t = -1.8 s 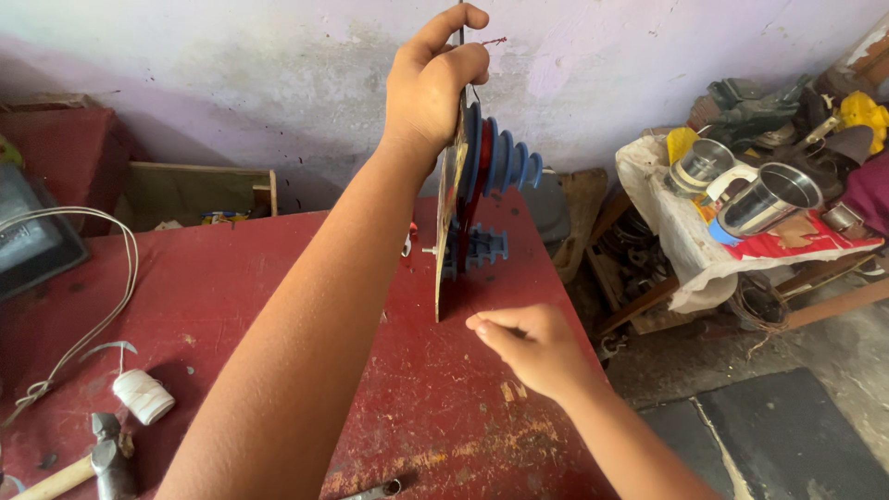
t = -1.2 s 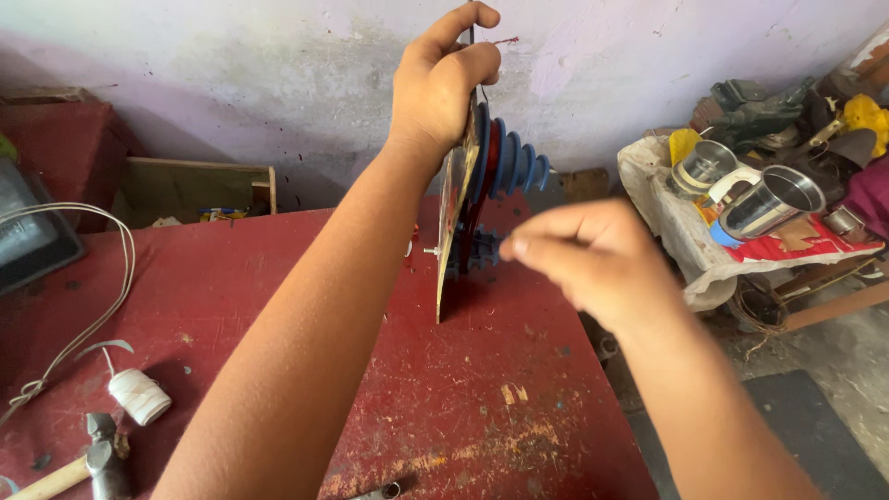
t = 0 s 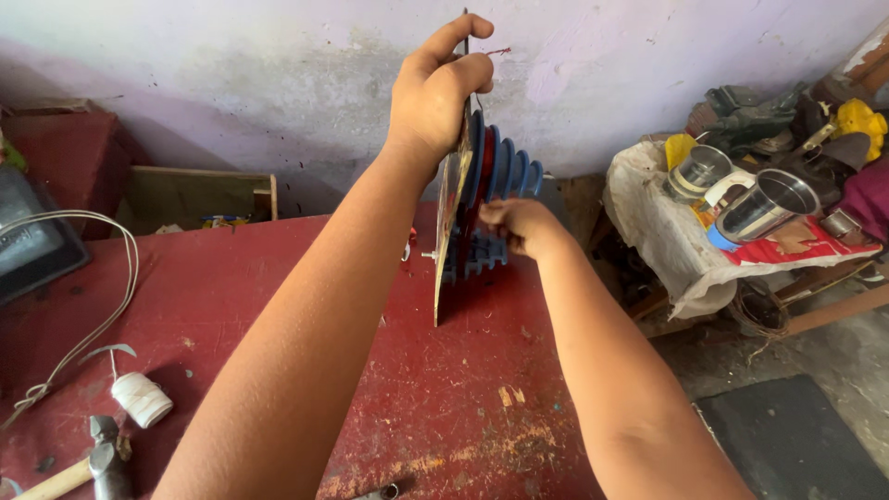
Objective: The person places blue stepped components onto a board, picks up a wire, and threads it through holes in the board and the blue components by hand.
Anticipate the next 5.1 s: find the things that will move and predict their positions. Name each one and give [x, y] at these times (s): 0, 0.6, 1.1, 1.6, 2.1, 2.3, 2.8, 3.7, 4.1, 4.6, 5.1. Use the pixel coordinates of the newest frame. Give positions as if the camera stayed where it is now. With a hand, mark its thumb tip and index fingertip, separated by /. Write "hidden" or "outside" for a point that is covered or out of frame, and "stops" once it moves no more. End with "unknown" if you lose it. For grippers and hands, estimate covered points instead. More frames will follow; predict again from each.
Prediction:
left hand: [480, 72]/[490, 36] [477, 66]/[487, 33] [472, 66]/[482, 31] [482, 67]/[492, 32] [481, 65]/[489, 31] [481, 61]/[487, 26] [481, 64]/[489, 30] [467, 65]/[478, 29] stops
right hand: [486, 213]/[488, 218] [487, 249]/[480, 245] [490, 256]/[483, 239] [489, 263]/[485, 256] [470, 292]/[467, 283] [458, 317]/[453, 306] [494, 316]/[483, 311] [485, 109]/[484, 112] [487, 114]/[479, 114] [487, 110]/[480, 115] [492, 119]/[480, 125]

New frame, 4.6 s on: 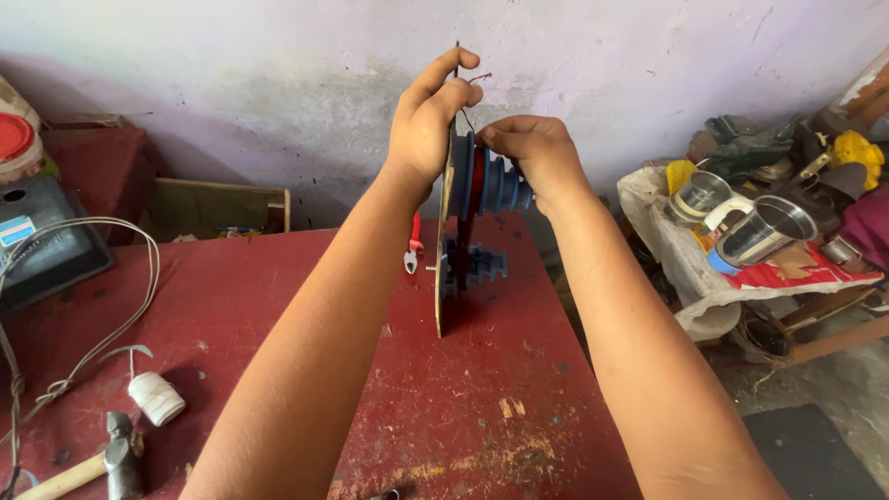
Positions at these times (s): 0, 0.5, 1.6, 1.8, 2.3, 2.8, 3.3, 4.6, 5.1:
right hand: [486, 133]/[481, 138] [491, 141]/[480, 146] [493, 253]/[487, 254] [490, 258]/[482, 251] [478, 297]/[470, 294] [465, 318]/[465, 301] [466, 323]/[460, 311] [492, 127]/[491, 128] [503, 175]/[491, 183]

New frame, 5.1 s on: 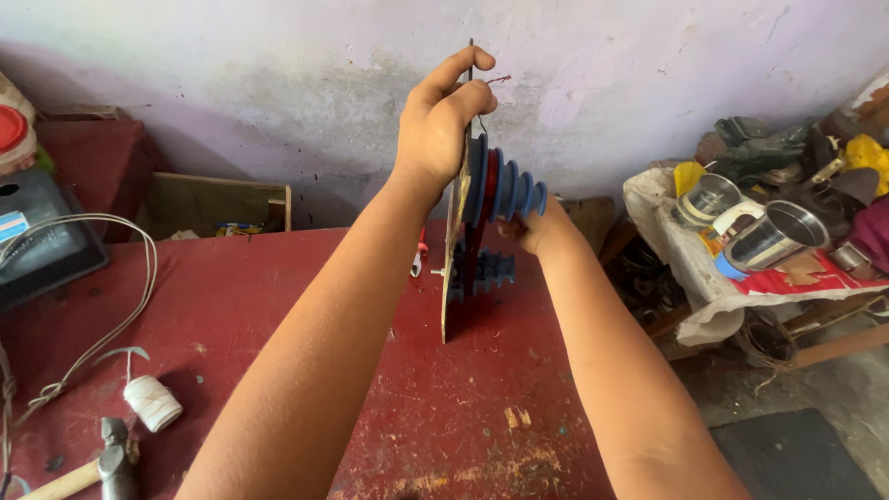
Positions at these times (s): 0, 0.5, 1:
right hand: [511, 175]/[499, 183] [489, 227]/[488, 224] [495, 242]/[487, 243]

